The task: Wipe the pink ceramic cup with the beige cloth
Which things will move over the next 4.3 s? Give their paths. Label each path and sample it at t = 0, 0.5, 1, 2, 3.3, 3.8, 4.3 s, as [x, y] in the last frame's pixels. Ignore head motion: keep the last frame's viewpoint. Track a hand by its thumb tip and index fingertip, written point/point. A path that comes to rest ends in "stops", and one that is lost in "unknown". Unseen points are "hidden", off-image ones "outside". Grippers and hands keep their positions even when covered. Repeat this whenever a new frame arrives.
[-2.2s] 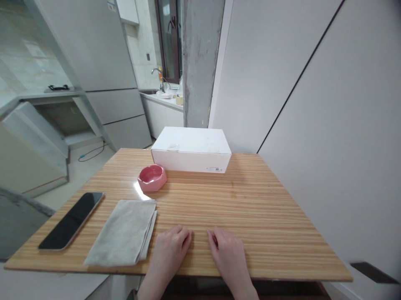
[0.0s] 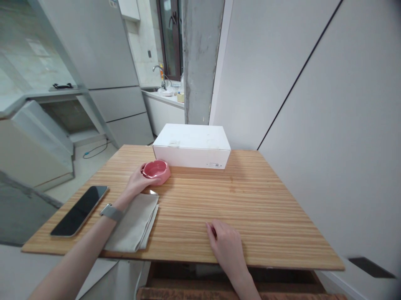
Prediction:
pink ceramic cup: [156, 172] [192, 175] [193, 175] [191, 176] [193, 175] [197, 181] hidden
beige cloth: [135, 223] [135, 223] [135, 223] [129, 231] [230, 207] [211, 167] [197, 188]
left hand: [160, 178]/[151, 165] [195, 184]/[186, 165] [199, 184]/[190, 165] [129, 260]/[138, 237] [199, 185]/[192, 166] [199, 183]/[193, 167] [188, 174]/[196, 179]
right hand: [210, 224]/[211, 235] [211, 224]/[212, 235] [210, 224]/[212, 235] [206, 229]/[210, 243] [237, 202]/[235, 197] [210, 173]/[208, 168] [199, 215]/[193, 191]

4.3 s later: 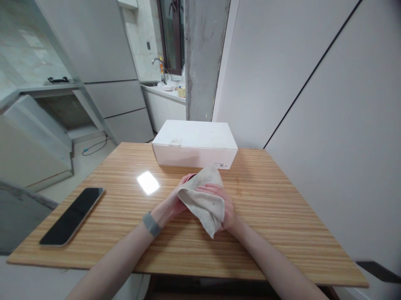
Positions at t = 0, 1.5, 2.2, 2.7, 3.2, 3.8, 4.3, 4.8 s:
pink ceramic cup: hidden [191, 201] [192, 196] [190, 203] [203, 188] [191, 199] [203, 189] [192, 198]
beige cloth: [204, 197] [204, 200] [206, 204] [205, 210] [216, 192] [206, 209] [217, 191] [207, 207]
left hand: [191, 176]/[201, 182] [197, 178]/[206, 185] [188, 174]/[203, 184] [196, 180]/[204, 187] [197, 182]/[205, 177] [195, 179]/[204, 189] [196, 183]/[206, 181] [191, 176]/[199, 187]
right hand: [205, 226]/[198, 197] [199, 216]/[193, 203] [200, 217]/[196, 203] [199, 220]/[194, 209] [209, 206]/[203, 197] [197, 223]/[194, 208] [210, 207]/[203, 195] [201, 217]/[195, 205]

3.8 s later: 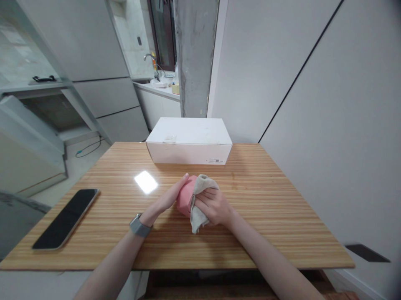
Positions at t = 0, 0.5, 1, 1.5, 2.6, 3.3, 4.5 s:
pink ceramic cup: [187, 195] [198, 185] [187, 193] [191, 192] [191, 194] [197, 184] [202, 184]
beige cloth: [201, 203] [211, 185] [203, 202] [204, 196] [205, 199] [211, 188] [218, 186]
left hand: [190, 174]/[199, 184] [191, 179]/[201, 177] [186, 172]/[193, 183] [191, 176]/[200, 182] [192, 178]/[200, 184] [195, 180]/[202, 175] [194, 181]/[195, 184]
right hand: [193, 218]/[190, 203] [204, 202]/[198, 190] [196, 212]/[190, 200] [196, 211]/[192, 199] [198, 216]/[192, 200] [205, 203]/[199, 191] [210, 202]/[202, 189]

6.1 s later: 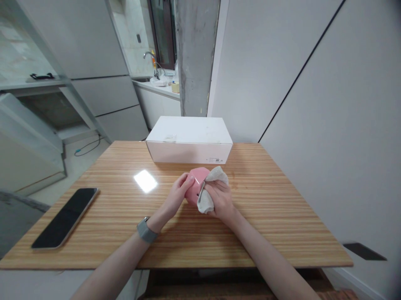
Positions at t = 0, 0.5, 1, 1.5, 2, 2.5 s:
pink ceramic cup: [197, 186] [191, 179] [196, 193] [196, 190] [202, 185] [198, 194]
beige cloth: [211, 189] [221, 172] [212, 182] [209, 179] [216, 180] [207, 179]
left hand: [195, 177]/[200, 174] [177, 167]/[192, 168] [188, 172]/[199, 178] [187, 171]/[196, 174] [185, 170]/[198, 180] [190, 176]/[197, 184]
right hand: [200, 204]/[197, 186] [227, 165]/[222, 162] [207, 180]/[200, 176] [208, 178]/[201, 178] [214, 175]/[209, 171] [207, 178]/[201, 179]

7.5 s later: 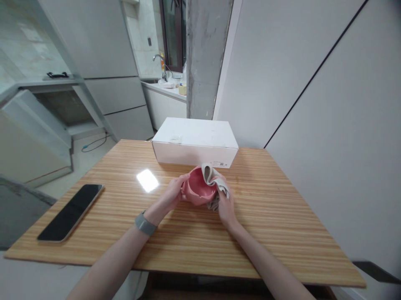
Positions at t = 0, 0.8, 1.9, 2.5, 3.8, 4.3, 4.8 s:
pink ceramic cup: [200, 187] [201, 194] [200, 187] [205, 190] [204, 183] [202, 186] [209, 182]
beige cloth: [216, 182] [213, 181] [216, 180] [221, 181] [220, 190] [225, 177] [230, 178]
left hand: [191, 176]/[196, 180] [193, 178]/[197, 187] [193, 176]/[199, 179] [208, 212]/[202, 169] [209, 201]/[194, 165] [205, 192]/[196, 172] [197, 180]/[194, 171]
right hand: [215, 184]/[210, 180] [215, 183]/[210, 180] [217, 183]/[211, 181] [223, 179]/[217, 175] [218, 178]/[209, 175] [226, 179]/[215, 172] [234, 178]/[221, 171]

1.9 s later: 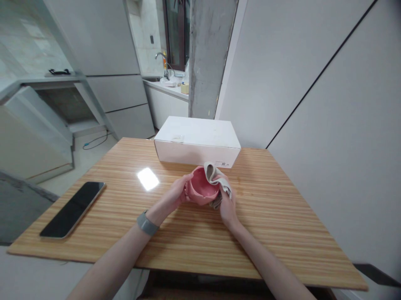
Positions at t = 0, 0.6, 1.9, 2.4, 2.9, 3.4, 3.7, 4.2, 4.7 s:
pink ceramic cup: [202, 187] [208, 190] [206, 183] [204, 186] [212, 181] [197, 186] [210, 183] [208, 187] [201, 165]
beige cloth: [218, 180] [223, 181] [222, 190] [227, 177] [233, 178] [214, 180] [228, 180] [227, 184] [198, 188]
left hand: [195, 175]/[201, 178] [210, 212]/[204, 169] [211, 201]/[197, 165] [208, 192]/[198, 172] [200, 180]/[197, 171] [201, 182]/[196, 170] [199, 179]/[198, 170] [206, 186]/[198, 169] [203, 185]/[205, 179]
right hand: [219, 183]/[214, 181] [225, 179]/[220, 175] [220, 178]/[211, 175] [229, 180]/[217, 172] [237, 178]/[224, 171] [220, 199]/[210, 180] [230, 180]/[226, 169] [229, 187]/[226, 172] [195, 212]/[183, 194]

